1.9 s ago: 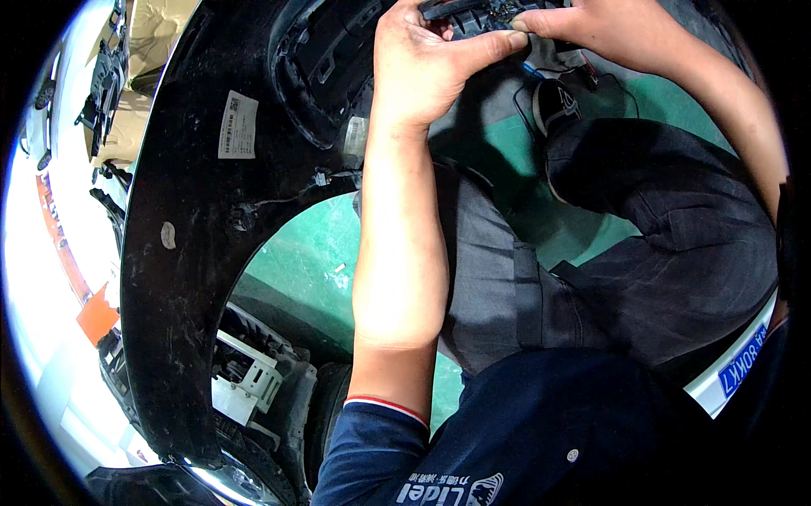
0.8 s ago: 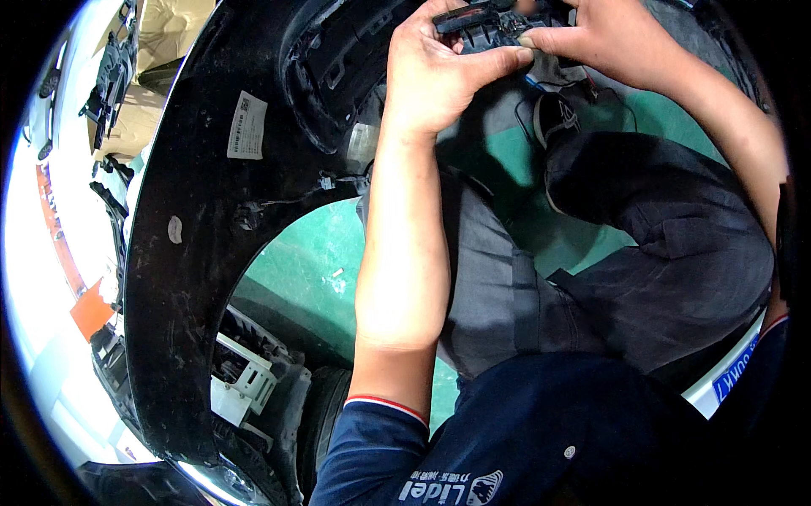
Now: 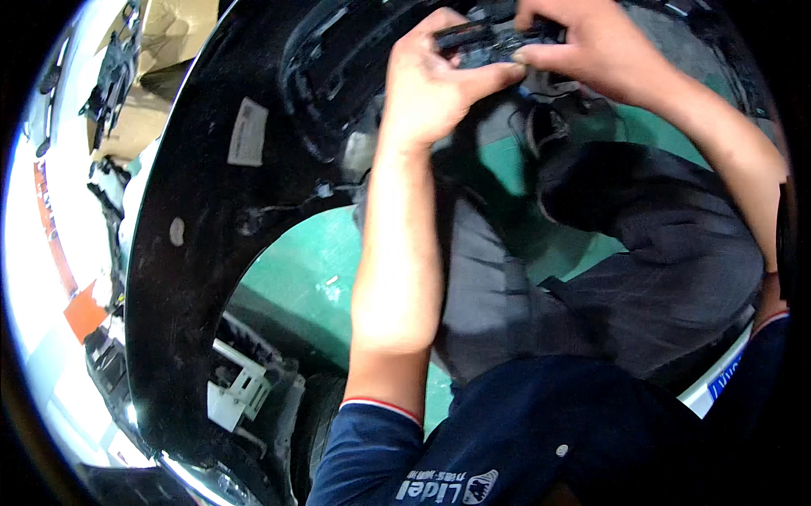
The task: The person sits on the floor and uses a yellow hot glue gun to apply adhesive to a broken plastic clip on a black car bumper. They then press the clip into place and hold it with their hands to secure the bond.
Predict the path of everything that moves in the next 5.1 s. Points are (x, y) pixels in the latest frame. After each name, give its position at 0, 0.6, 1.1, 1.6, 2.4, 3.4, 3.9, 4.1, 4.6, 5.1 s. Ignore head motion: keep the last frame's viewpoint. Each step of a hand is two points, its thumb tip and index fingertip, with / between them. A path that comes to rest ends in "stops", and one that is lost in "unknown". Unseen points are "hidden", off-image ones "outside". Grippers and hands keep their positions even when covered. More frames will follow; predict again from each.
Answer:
black plastic bumper clip bracket: (494, 40) (480, 48) (455, 53) (461, 50) (461, 52) (477, 41) (474, 48) stops
left hand: (515, 79)/(480, 49) (499, 78)/(465, 60) (474, 76)/(446, 57) (484, 74)/(452, 55) (485, 74)/(457, 56) (497, 72)/(467, 51) (501, 76)/(468, 54) stops
right hand: (525, 55)/(530, 28) (510, 66)/(510, 34) (488, 62)/(490, 38) (497, 61)/(496, 37) (496, 63)/(499, 41) (512, 59)/(514, 32) stops

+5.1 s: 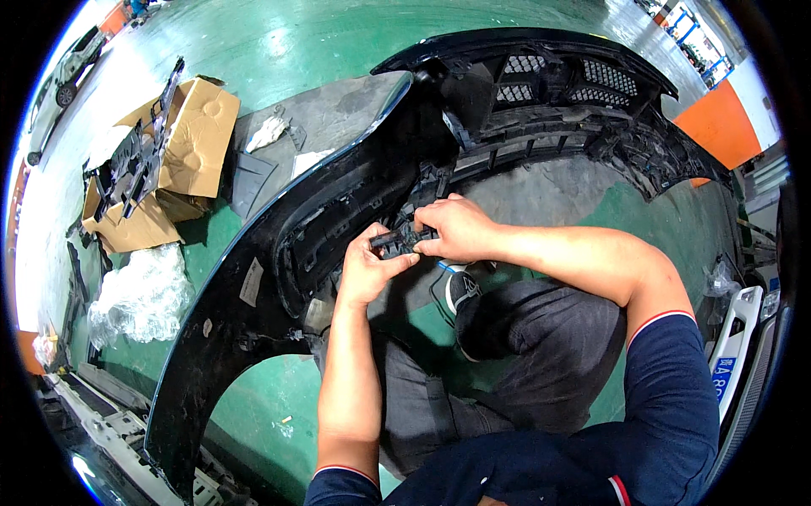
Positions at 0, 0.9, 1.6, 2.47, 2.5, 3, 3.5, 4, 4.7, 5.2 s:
black plastic bumper clip bracket: (402, 240) (407, 237) (400, 231) (371, 246) (371, 248) (382, 251) (383, 256) (382, 257) (385, 255) (370, 257)
left hand: (415, 260)/(396, 248) (422, 252)/(400, 243) (417, 249)/(398, 237) (388, 262)/(368, 250) (387, 264)/(367, 252) (397, 273)/(376, 257) (398, 277)/(377, 259) (401, 277)/(377, 261) (402, 273)/(377, 260) (384, 274)/(362, 261)
right hand: (423, 249)/(425, 230) (426, 243)/(430, 224) (421, 238)/(421, 219) (392, 252)/(394, 233) (392, 253)/(394, 234) (404, 257)/(404, 237) (405, 259)/(408, 241) (407, 259)/(407, 241) (406, 260)/(408, 241) (393, 263)/(394, 246)

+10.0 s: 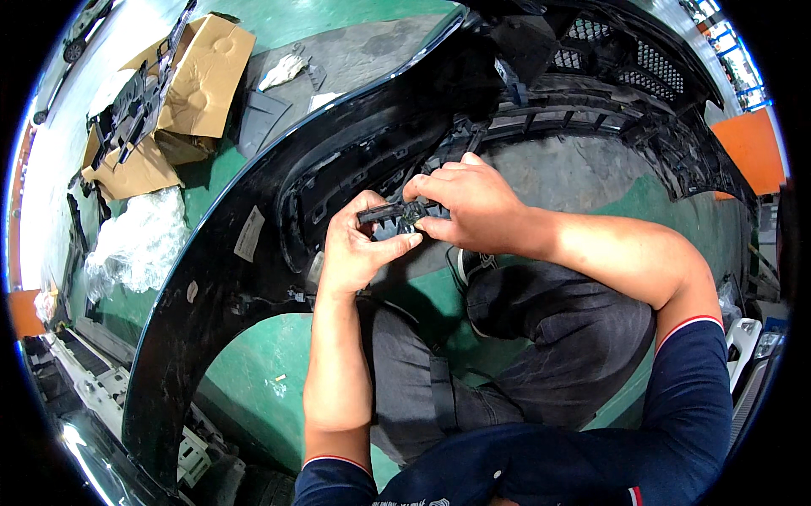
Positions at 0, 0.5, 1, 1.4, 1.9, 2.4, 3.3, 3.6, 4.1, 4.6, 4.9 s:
black plastic bumper clip bracket: (400, 216) (398, 218) (397, 218) (399, 216) (400, 216) (399, 216) (391, 217) (384, 219) (387, 218) (406, 215) (401, 215)
left hand: (417, 244)/(392, 222) (415, 243)/(391, 223) (413, 243)/(391, 222) (415, 242)/(392, 222) (414, 243)/(390, 221) (417, 243)/(391, 223) (407, 238)/(386, 215) (400, 240)/(379, 222) (411, 242)/(378, 206) (419, 243)/(390, 201) (411, 238)/(384, 213)
right hand: (428, 224)/(418, 201) (427, 225)/(418, 205) (425, 225)/(416, 206) (426, 224)/(417, 198) (425, 223)/(417, 196) (427, 223)/(412, 181) (415, 225)/(395, 188) (411, 228)/(394, 198) (414, 222)/(399, 190) (428, 224)/(413, 187) (424, 226)/(412, 187)

